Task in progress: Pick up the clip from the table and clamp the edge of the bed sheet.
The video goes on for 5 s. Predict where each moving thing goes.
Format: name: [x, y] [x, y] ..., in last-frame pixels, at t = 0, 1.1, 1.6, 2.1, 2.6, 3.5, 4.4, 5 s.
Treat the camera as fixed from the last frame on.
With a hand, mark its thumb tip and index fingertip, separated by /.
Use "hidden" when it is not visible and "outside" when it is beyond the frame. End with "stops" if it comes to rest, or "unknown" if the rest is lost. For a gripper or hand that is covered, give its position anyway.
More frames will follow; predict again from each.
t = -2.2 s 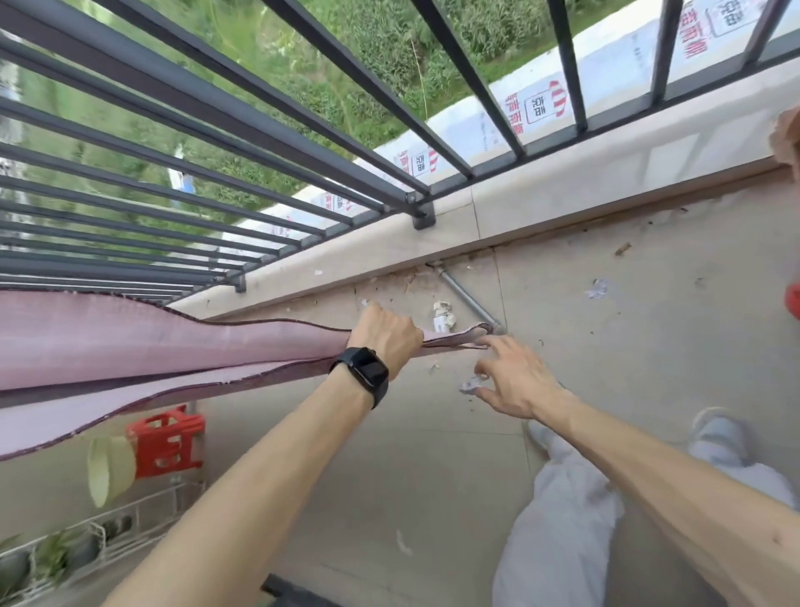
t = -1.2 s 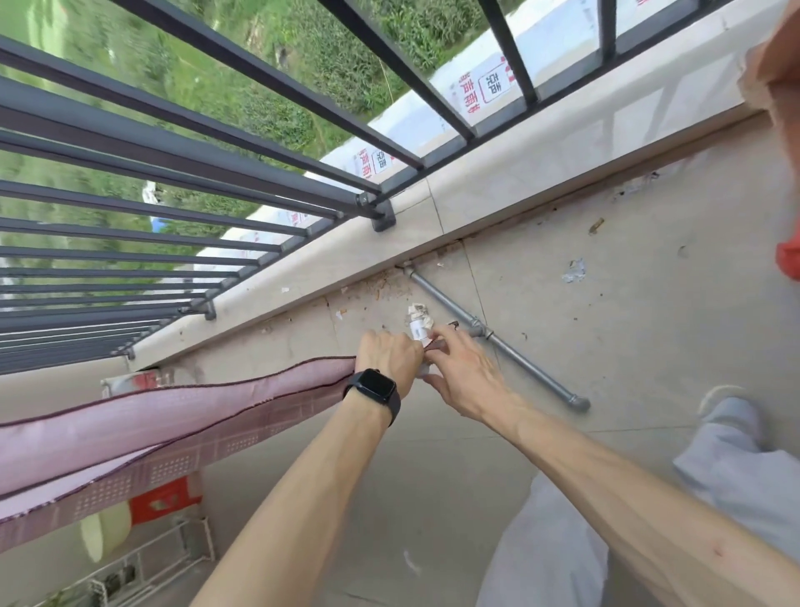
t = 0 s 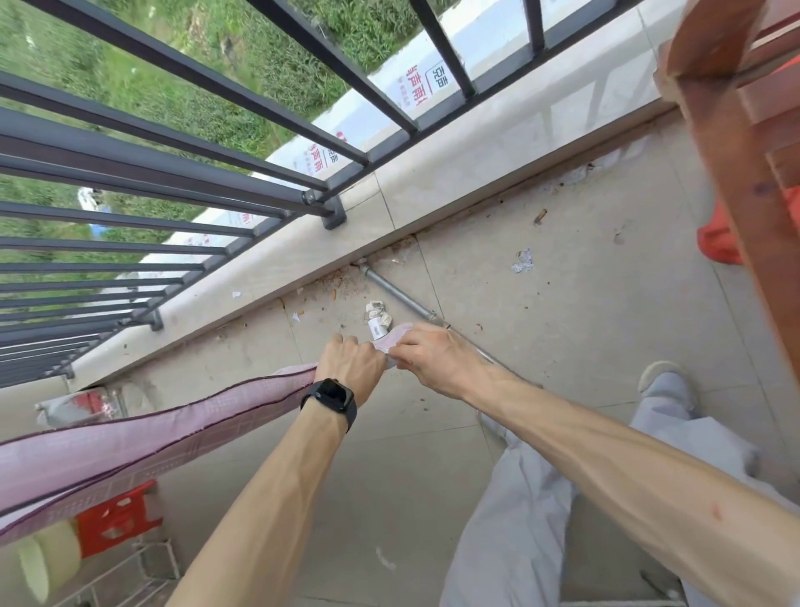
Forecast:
pink patterned bed sheet: [138, 451] [111, 202] stops

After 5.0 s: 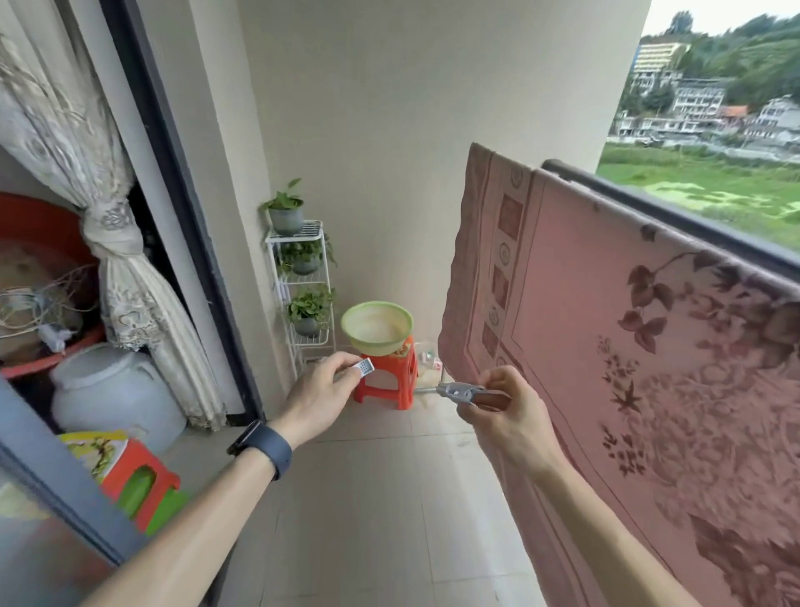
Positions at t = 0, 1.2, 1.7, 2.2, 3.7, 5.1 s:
pale grey plastic clip: [362, 368] [413, 194] [464, 156] stops
pale grey plastic clip: [462, 393] [452, 199] [479, 131] [475, 131] [477, 139] [474, 138]
pink patterned bed sheet: [638, 388] [638, 388] [638, 388] [517, 242] stops
left hand: [359, 367]/[366, 365] [415, 194]/[412, 197] [466, 150]/[469, 150] [468, 153]/[474, 150] [462, 156]/[466, 148] [455, 150]/[457, 146]
right hand: [465, 412]/[479, 395] [447, 199]/[445, 197] [469, 132]/[475, 134] [468, 131]/[470, 133] [469, 142]/[472, 144] [466, 143]/[467, 141]

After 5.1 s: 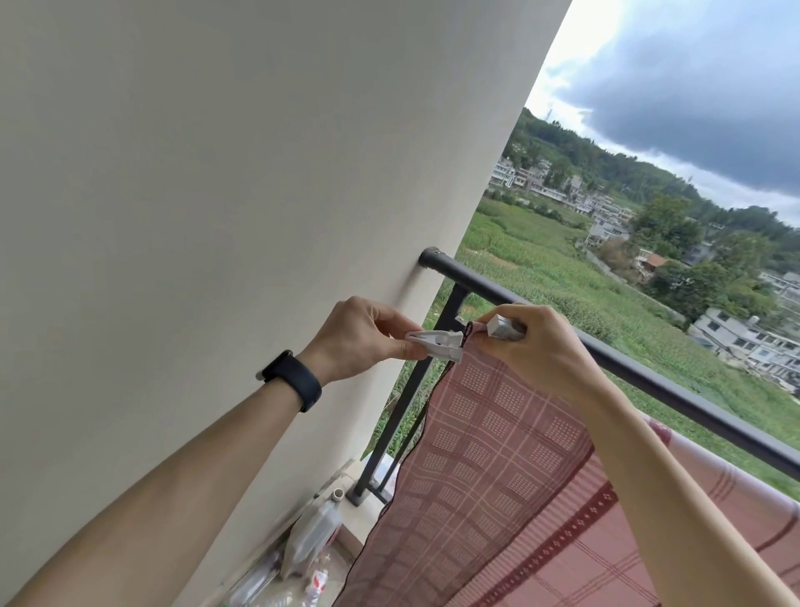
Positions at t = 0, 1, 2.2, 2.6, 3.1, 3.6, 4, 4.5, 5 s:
pale grey plastic clip: [505, 328] [429, 529] [341, 592] [322, 553] [325, 546] [337, 547] [335, 548] [325, 555] [316, 562]
pink patterned bed sheet: [525, 501] [542, 552] [542, 552] [542, 552] [523, 567] [533, 565] [520, 573] [532, 574] [533, 553]
left hand: [428, 352]/[424, 333] [408, 545]/[397, 513] outside/[334, 593] [322, 560]/[314, 552] [315, 547]/[317, 545] [333, 545]/[337, 544] [359, 531]/[338, 548] [362, 524]/[368, 524] [329, 532]/[327, 528]
right hand: [471, 337]/[471, 329] [426, 486]/[393, 498] [350, 596]/[347, 593] [367, 543]/[357, 504] [372, 513]/[369, 522] [375, 534]/[370, 527] [375, 532]/[370, 527] [365, 521]/[375, 501] [384, 526]/[378, 523]

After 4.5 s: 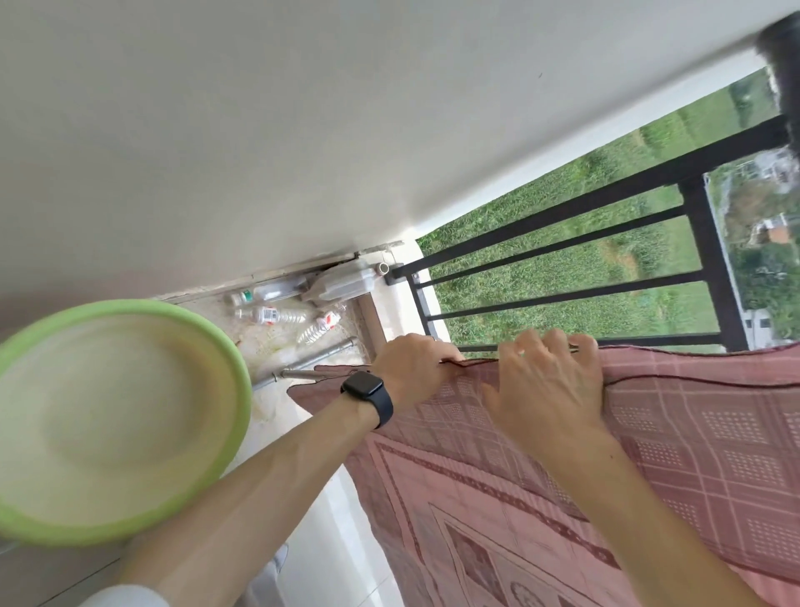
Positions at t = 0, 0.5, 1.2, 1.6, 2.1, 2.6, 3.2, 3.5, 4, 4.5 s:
pale grey plastic clip: [408, 364] [388, 357] [381, 351] [378, 347] [342, 332] [364, 341] [384, 356] [388, 353] hidden hidden
pink patterned bed sheet: [575, 482] [584, 464] [570, 472] [545, 461] [528, 466] [529, 464] [522, 451] [527, 447] [556, 451] outside
left hand: [462, 358]/[463, 358] [418, 340]/[411, 330] [409, 349]/[410, 356] [395, 349]/[391, 336] [354, 330]/[355, 316] [359, 350]/[357, 332] [382, 350]/[383, 342] [383, 351]/[392, 334] [349, 372]/[365, 351] [404, 557]/[425, 502]
right hand: [486, 370]/[503, 354] [491, 379]/[485, 372] [446, 368]/[453, 358] [425, 349]/[422, 352] [422, 348]/[417, 358] [426, 347]/[419, 360] [422, 360]/[420, 368] [428, 377]/[424, 376] [400, 378]/[391, 365] outside

